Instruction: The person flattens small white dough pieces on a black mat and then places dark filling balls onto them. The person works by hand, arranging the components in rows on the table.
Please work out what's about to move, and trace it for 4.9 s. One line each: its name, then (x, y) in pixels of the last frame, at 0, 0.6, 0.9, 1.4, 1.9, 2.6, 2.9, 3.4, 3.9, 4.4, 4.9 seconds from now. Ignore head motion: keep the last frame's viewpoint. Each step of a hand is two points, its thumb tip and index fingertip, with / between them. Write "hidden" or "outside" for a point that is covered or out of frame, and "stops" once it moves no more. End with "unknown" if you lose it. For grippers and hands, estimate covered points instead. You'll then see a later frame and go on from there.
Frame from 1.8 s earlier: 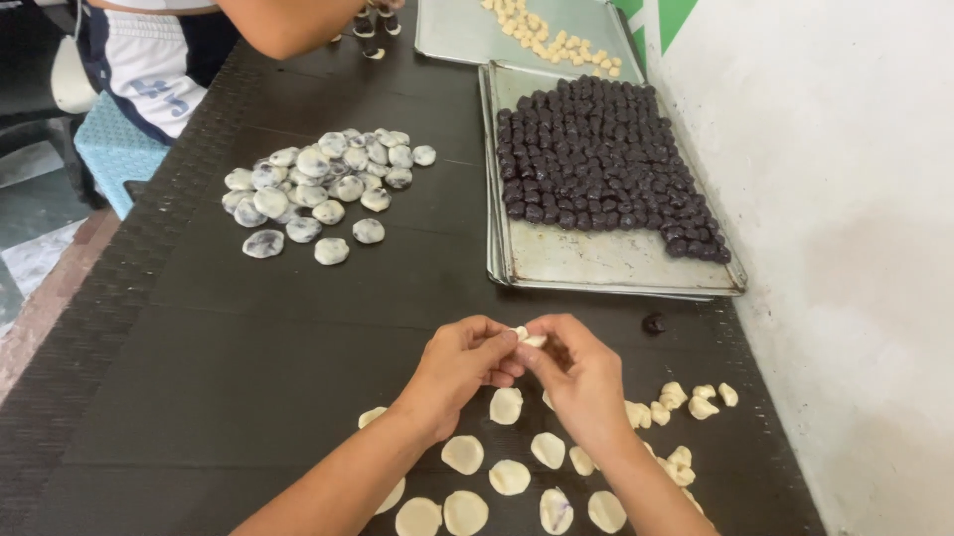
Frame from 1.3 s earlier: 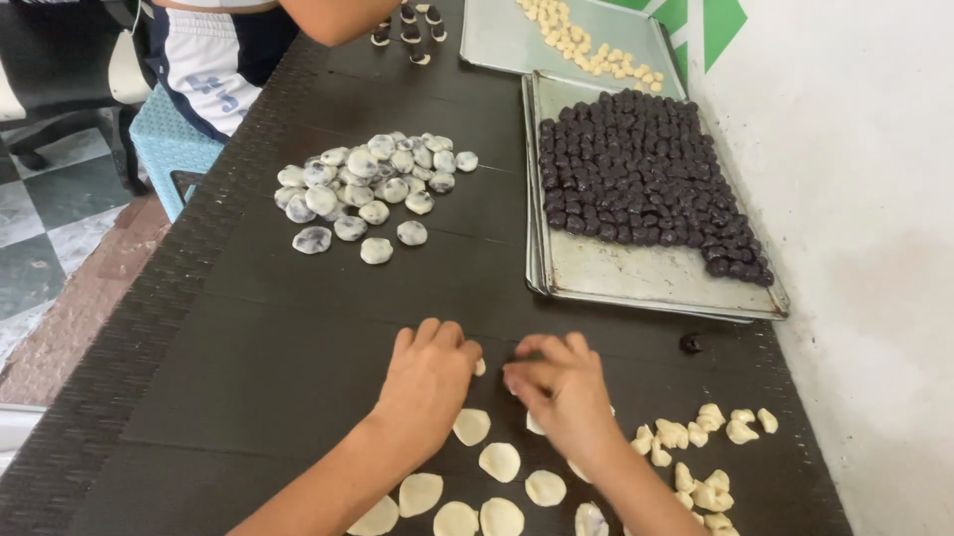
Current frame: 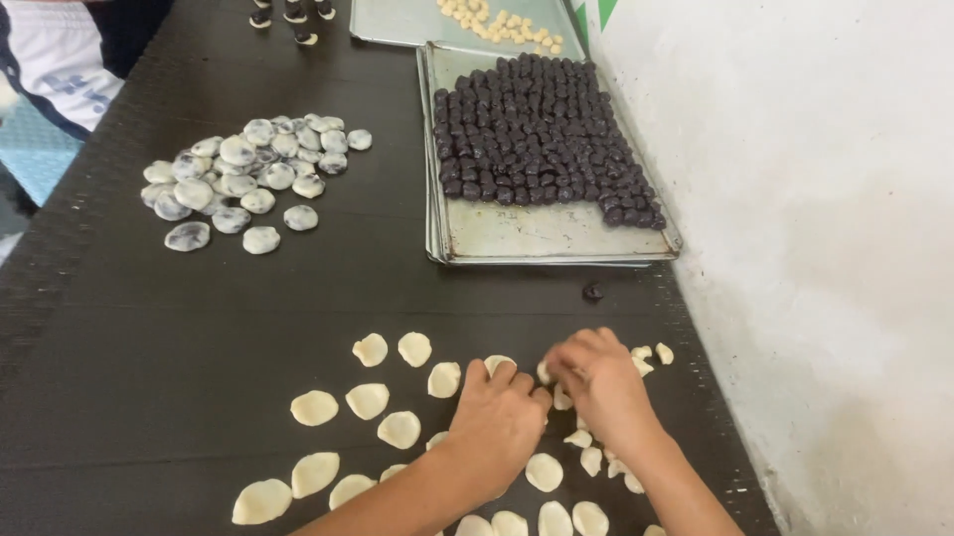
small white dough piece: (546, 371) hidden hidden hidden (515, 341) stops
small white dough piece: hidden hidden hidden hidden hidden hidden hidden hidden hidden (675, 439) (685, 415)
left hand: (505, 446)/(526, 415) (516, 335)/(513, 337) (494, 327)/(498, 308) (453, 356)/(462, 357) (556, 427)/(583, 427) (673, 437)/(673, 437) (700, 463)/(696, 470) (609, 419)/(641, 420) (627, 415)/(628, 421) (652, 436)/(650, 424) (591, 425)/(621, 413)
right hand: (554, 364)/(549, 364) (542, 287)/(534, 261) (526, 285)/(511, 239) (517, 343)/(501, 311) (645, 417)/(629, 397) (720, 508)/(716, 506) (735, 458)/(732, 422) (699, 404)/(696, 389) (690, 426)/(683, 421) (681, 439)/(674, 432) (706, 382)/(696, 365)

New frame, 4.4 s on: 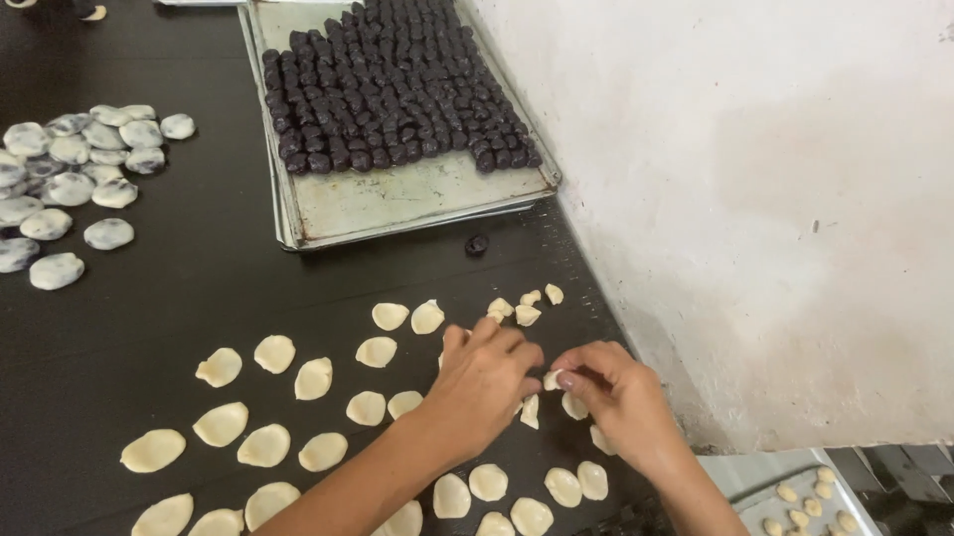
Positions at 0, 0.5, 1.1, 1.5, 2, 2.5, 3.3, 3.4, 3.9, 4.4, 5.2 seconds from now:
small white dough piece: (553, 380) (569, 351) (532, 361) (531, 359) (531, 359) hidden hidden hidden hidden hidden hidden
small white dough piece: hidden hidden hidden hidden hidden (481, 426) (500, 399) (506, 395) hidden hidden hidden
left hand: (532, 382)/(531, 370) (476, 384)/(503, 365) (483, 370)/(510, 366) (481, 402)/(490, 403) (497, 429)/(517, 438) (443, 394)/(458, 382) (417, 416)/(445, 413) (423, 420)/(453, 415) (479, 422)/(479, 426) (387, 392)/(418, 378) (370, 368)/(397, 364)
right hand: (558, 378)/(551, 372) (582, 314)/(573, 298) (563, 306)/(540, 253) (539, 339)/(539, 339) (569, 438)/(576, 440) (558, 356)/(537, 331) (506, 403)/(504, 398) (513, 397)/(511, 385) (513, 337)/(492, 311) (479, 358)/(462, 332) (472, 375)/(447, 356)

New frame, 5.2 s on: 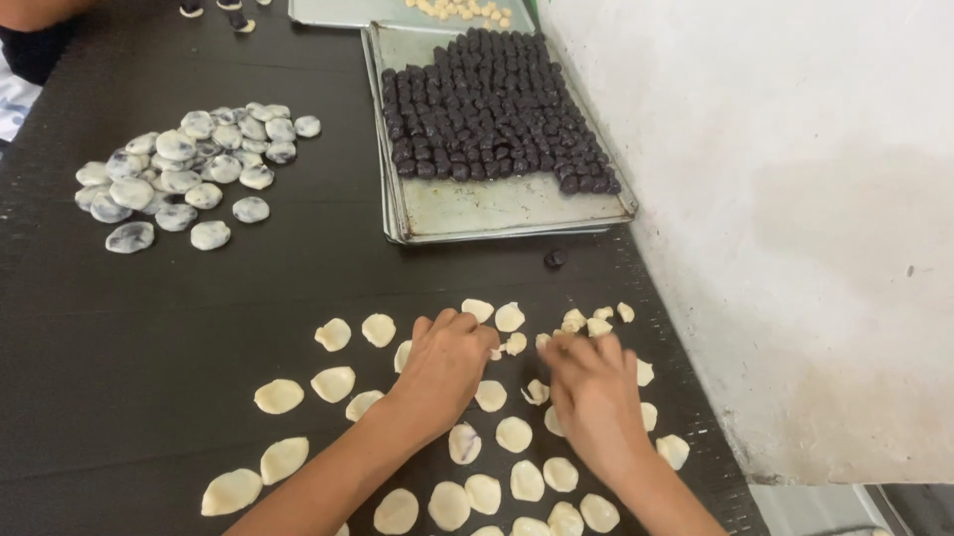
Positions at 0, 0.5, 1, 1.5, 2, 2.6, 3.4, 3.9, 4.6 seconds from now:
white dough piece with thin tail: hidden (498, 325) (188, 321) (218, 376) (241, 384) (216, 394) stops
small white dough piece: hidden hidden (371, 304) (282, 349) stops
left hand: (465, 353)/(489, 354) (487, 327)/(490, 327) (133, 325)/(150, 322) (170, 379)/(180, 381) (189, 394)/(200, 390) (106, 385)/(109, 341) (507, 375)/(533, 342) (485, 379)/(512, 360) (476, 330)/(496, 308)
right hand: (560, 371)/(540, 350) (517, 346)/(518, 327) (371, 309)/(362, 297) (247, 308)/(246, 301) (243, 293)/(212, 267) (157, 319)/(181, 287) (569, 333)/(567, 333) (581, 339)/(558, 315) (537, 302)/(517, 270)

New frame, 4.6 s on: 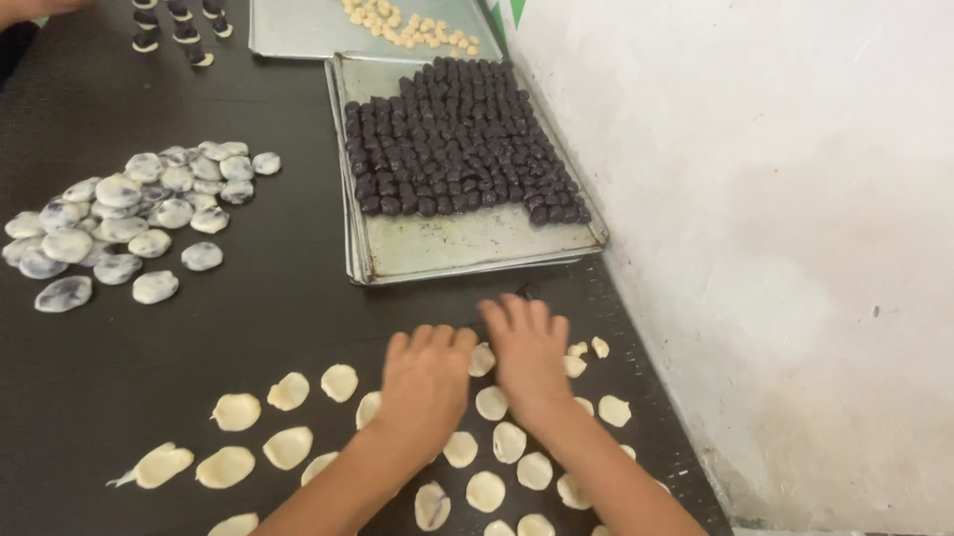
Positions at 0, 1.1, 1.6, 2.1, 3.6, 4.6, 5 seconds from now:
small white dough piece: hidden (542, 339) (532, 335) (569, 362) hidden hidden hidden
small white dough piece: hidden hidden hidden hidden hidden (357, 415) (159, 515)
left hand: (444, 378)/(464, 354) (543, 345)/(529, 342) (527, 340)/(529, 338) (564, 365)/(558, 357) (479, 329)/(498, 309) (255, 439)/(273, 414) outside
right hand: (509, 343)/(486, 310) (562, 335)/(554, 322) (592, 365)/(588, 361) (578, 320)/(569, 296) (517, 299)/(510, 282) (344, 433)/(338, 420) (92, 534)/outside

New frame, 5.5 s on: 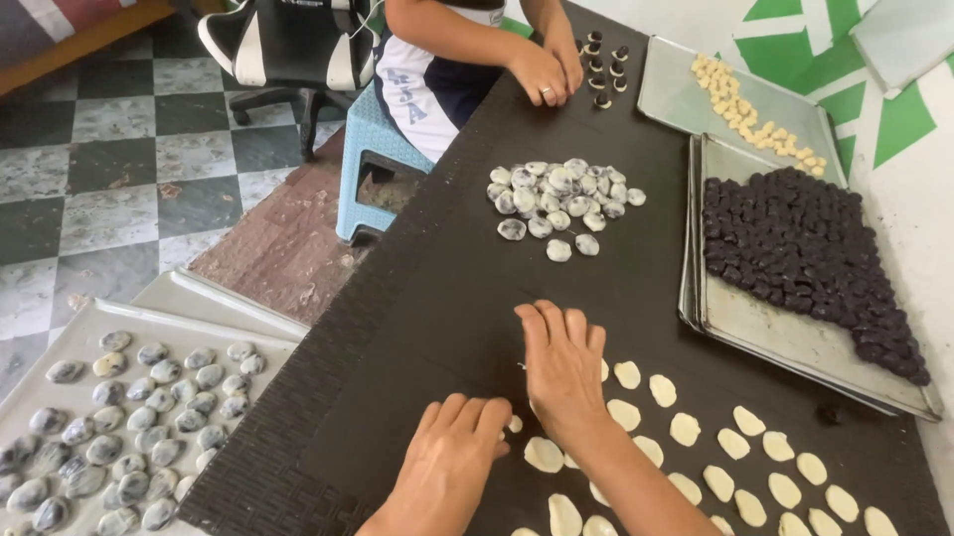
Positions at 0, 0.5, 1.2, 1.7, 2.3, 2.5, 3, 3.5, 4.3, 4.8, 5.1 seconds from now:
dark filling ball: (829, 414) (829, 414) (829, 414) (785, 399) (728, 379) (697, 367) (471, 474) hidden hidden hidden hidden
small white dough piece: (514, 424) (482, 466) (476, 463) (476, 463) (476, 463) (476, 463) (476, 463) hidden hidden hidden hidden
left hand: (485, 434)/(500, 430) (475, 483)/(487, 444) (453, 495)/(466, 484) (453, 467)/(467, 460) (450, 488)/(461, 469) (451, 492)/(462, 473) (427, 491)/(442, 472) unknown
right hand: (541, 339)/(520, 310) (504, 365)/(476, 334) (684, 522)/(664, 497) (832, 413)/(845, 397) (724, 386)/(726, 369) (694, 377)/(692, 364) (463, 475)/(470, 474) (815, 436)/(800, 416) (913, 375)/(914, 349) (936, 366)/(947, 351) (934, 375)/(931, 343)

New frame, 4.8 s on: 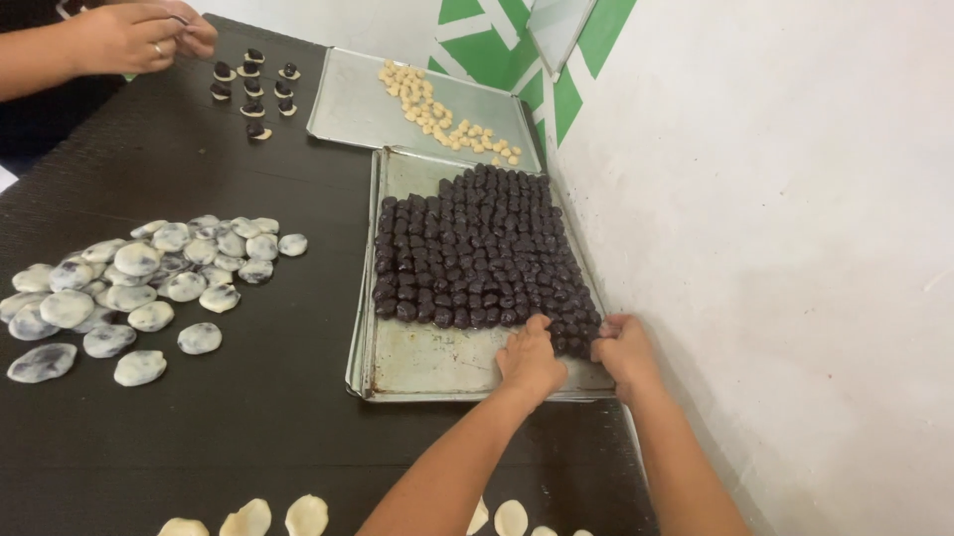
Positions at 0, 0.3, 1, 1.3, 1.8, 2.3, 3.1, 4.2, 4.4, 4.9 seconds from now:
bunch of dark filling balls: (574, 339) (570, 338) (529, 394) outside outside hidden hidden hidden hidden hidden
clump of dark filling balls: (568, 307) (568, 307) (568, 307) (568, 307) (568, 307) (568, 307) (552, 310) (508, 337) (504, 345) (501, 350)
left hand: (546, 367)/(547, 329) (539, 367)/(549, 330) (519, 420)/(526, 351) outside outside (373, 344)/(369, 294) (380, 339)/(372, 286) (379, 339)/(375, 289) (380, 339)/(376, 288) (451, 351)/(481, 292)
right hand: (594, 350)/(607, 326) (587, 366)/(587, 328) (522, 394)/(527, 376) outside outside (603, 332)/(599, 298) (548, 286)/(584, 296) (503, 279)/(519, 285) (488, 284)/(509, 293) (492, 326)/(492, 312)

